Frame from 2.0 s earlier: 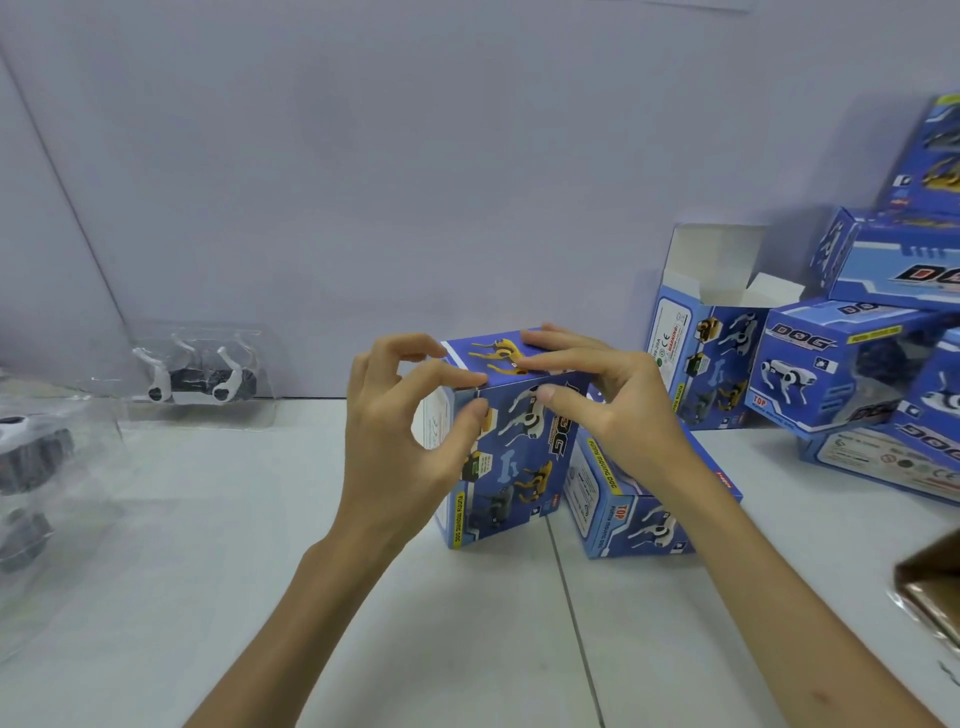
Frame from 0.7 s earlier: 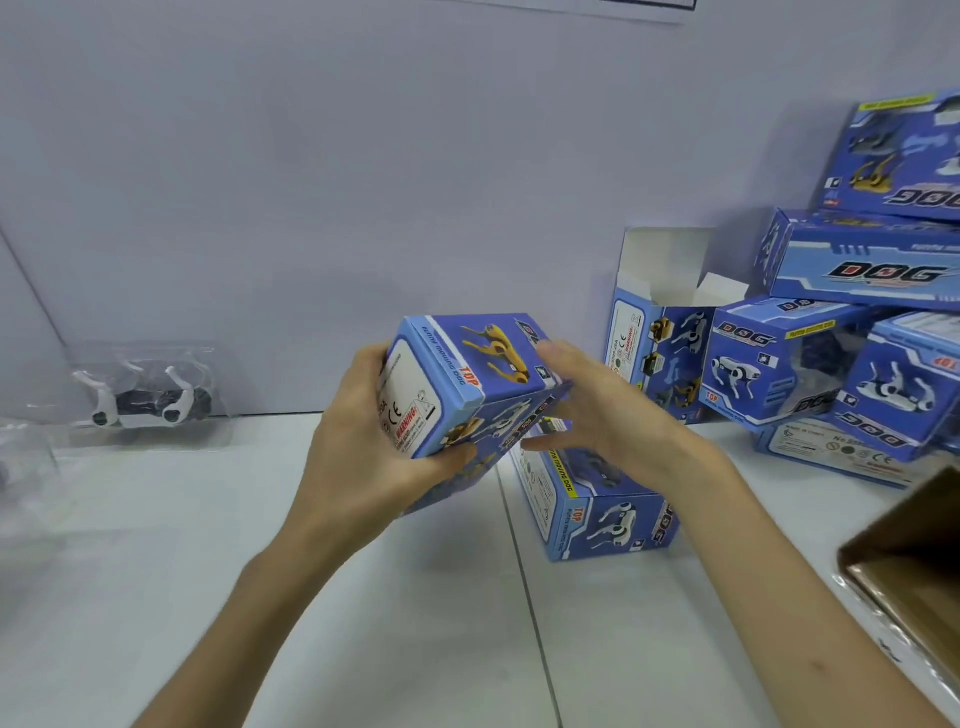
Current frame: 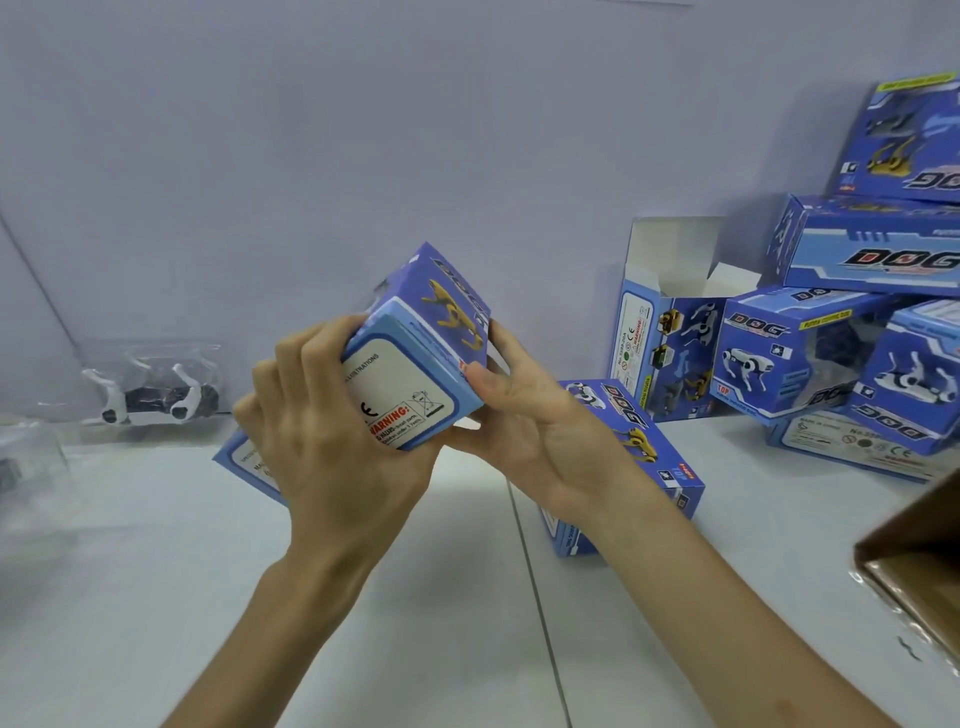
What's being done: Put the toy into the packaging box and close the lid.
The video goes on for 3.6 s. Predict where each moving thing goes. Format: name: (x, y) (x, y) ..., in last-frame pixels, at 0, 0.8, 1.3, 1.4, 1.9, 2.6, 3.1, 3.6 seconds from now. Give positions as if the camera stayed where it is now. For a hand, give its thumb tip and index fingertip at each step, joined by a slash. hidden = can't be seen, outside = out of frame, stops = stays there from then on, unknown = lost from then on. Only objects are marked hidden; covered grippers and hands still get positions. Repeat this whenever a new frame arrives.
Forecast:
blue DOG toy box: (375, 375) (604, 428) (661, 471) (600, 545) outside hidden hidden hidden
blue DOG toy box: (638, 458) (638, 458) (638, 458) (638, 458) (638, 458) (697, 493) (624, 452) (624, 453)
blue DOG toy box: hidden hidden hidden hidden hidden (178, 520) (247, 474) (384, 459)
left hand: (445, 393)/(355, 322) (558, 531)/(532, 387) (525, 468)/(543, 477) (423, 534)/(488, 577) (413, 616)/(443, 641) (391, 613)/(414, 617) (197, 570)/(172, 493) outside
right hand: (445, 367)/(435, 318) (696, 461)/(653, 437) (836, 603)/(683, 509) (748, 644)/(668, 547) outside (622, 498)/(658, 440) (650, 505)/(704, 442) (648, 514)/(705, 457)

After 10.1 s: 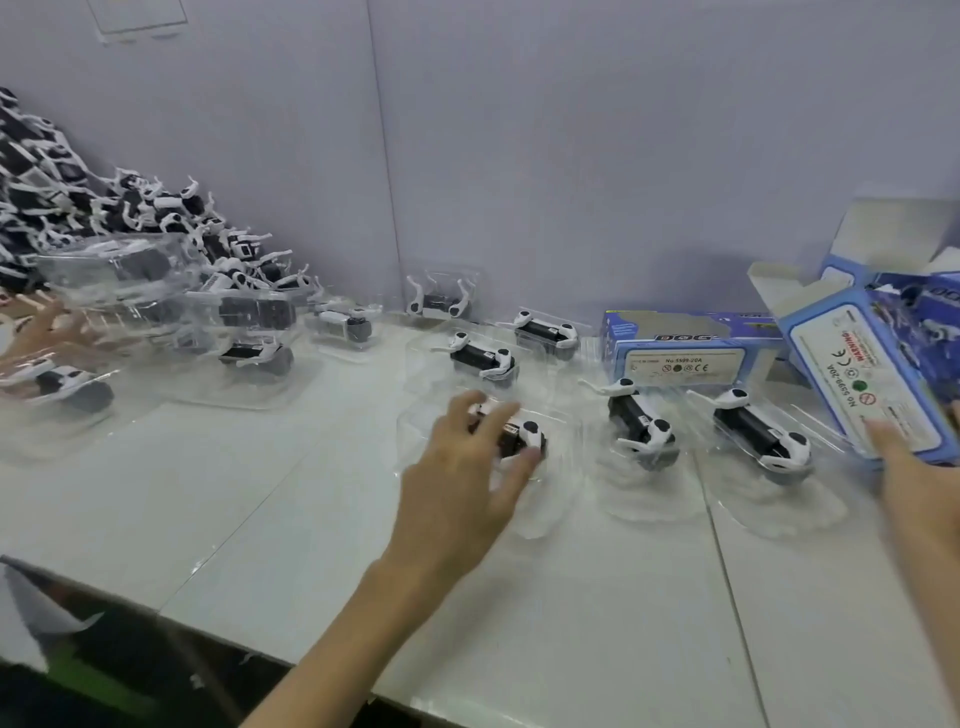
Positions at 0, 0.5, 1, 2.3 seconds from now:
blue DOG toy box: hidden hidden (880, 364) (670, 239)
toy dog in clear tray: (502, 435) (480, 445) stops
stacked clear trays with toy dogs: (252, 333) (344, 327) (411, 336) (414, 336)
left hand: (535, 445)/(519, 400) (361, 376)/(353, 340) (423, 379)/(438, 366) (712, 388)/(583, 271)

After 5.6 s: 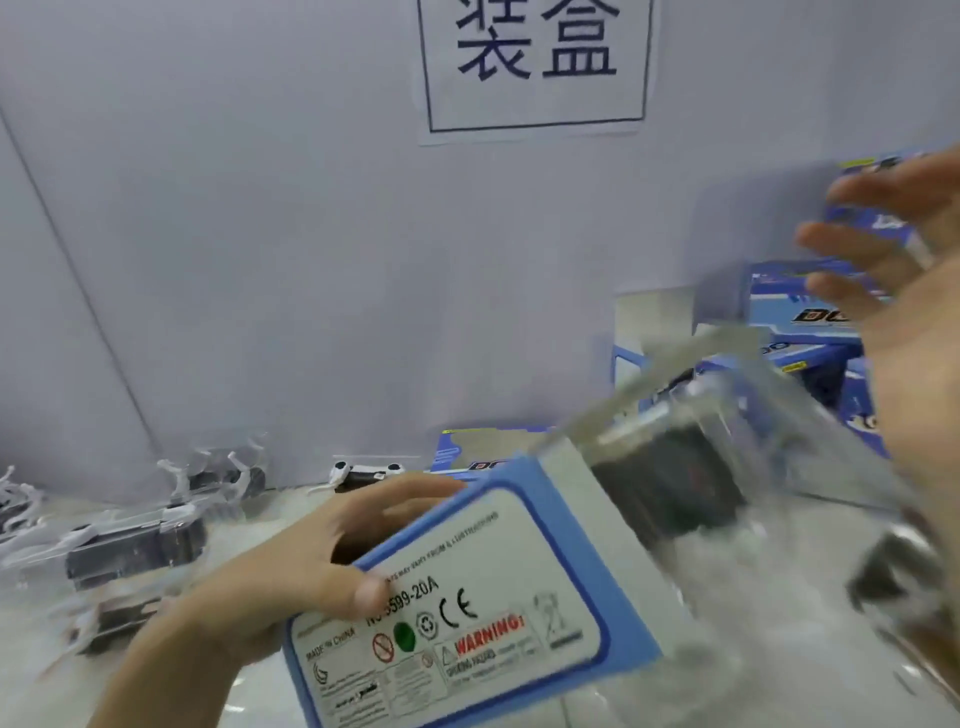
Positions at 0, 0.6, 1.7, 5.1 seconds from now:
blue DOG toy box: hidden (615, 573) outside hidden
toy dog in clear tray: hidden (548, 416) (512, 667) hidden

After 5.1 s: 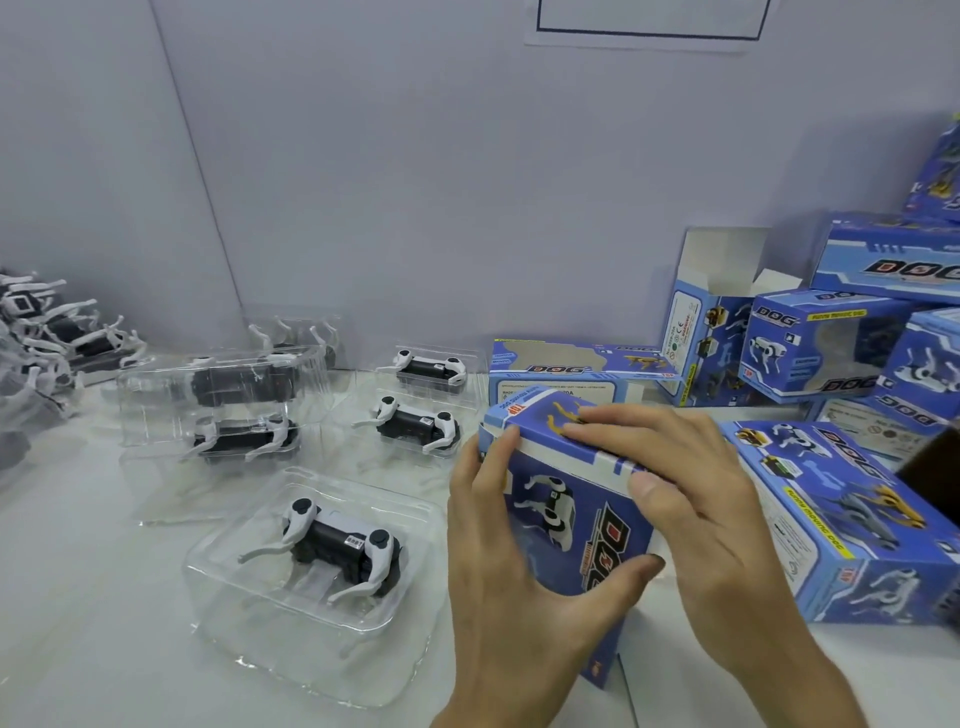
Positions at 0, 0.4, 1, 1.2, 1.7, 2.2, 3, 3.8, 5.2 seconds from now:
blue DOG toy box: hidden hidden (587, 533) (584, 537) (580, 537) (595, 530) (657, 400) hidden hidden
blue DOG toy box: (840, 518) (840, 518) (840, 518) (840, 518) (840, 518) (840, 518) (840, 518) (840, 514) (503, 488)
toy dog in clear tray: hidden (685, 486) (685, 486) (685, 486) (685, 486) (685, 486) (685, 486) (685, 486) (653, 466)

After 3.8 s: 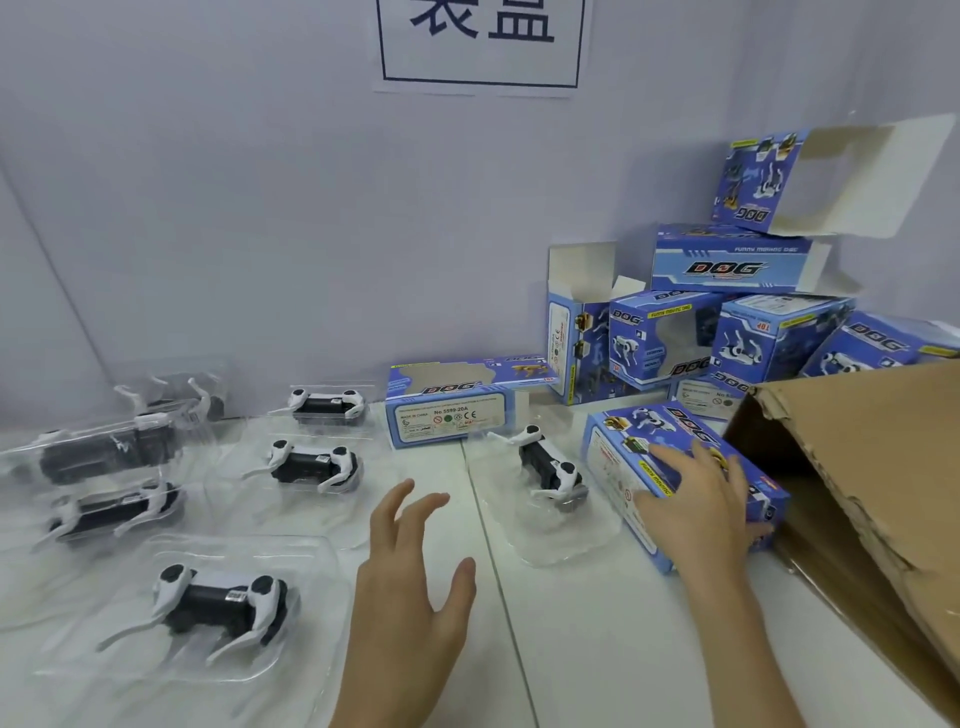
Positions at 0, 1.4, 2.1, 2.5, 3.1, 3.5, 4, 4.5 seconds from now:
blue DOG toy box: (678, 477) (371, 513) (409, 539) (449, 547) (515, 561) (516, 558) (460, 525) (471, 557)
toy dog in clear tray: (547, 467) (532, 464) (565, 454) (592, 437) (663, 393) (614, 454) (439, 394) (448, 467)
left hand: (477, 557)/(467, 507) (365, 517)/(353, 464) (396, 536)/(345, 446) unknown
right hand: (635, 488)/(651, 436) (489, 502)/(503, 456) (549, 481)/(578, 447) unknown

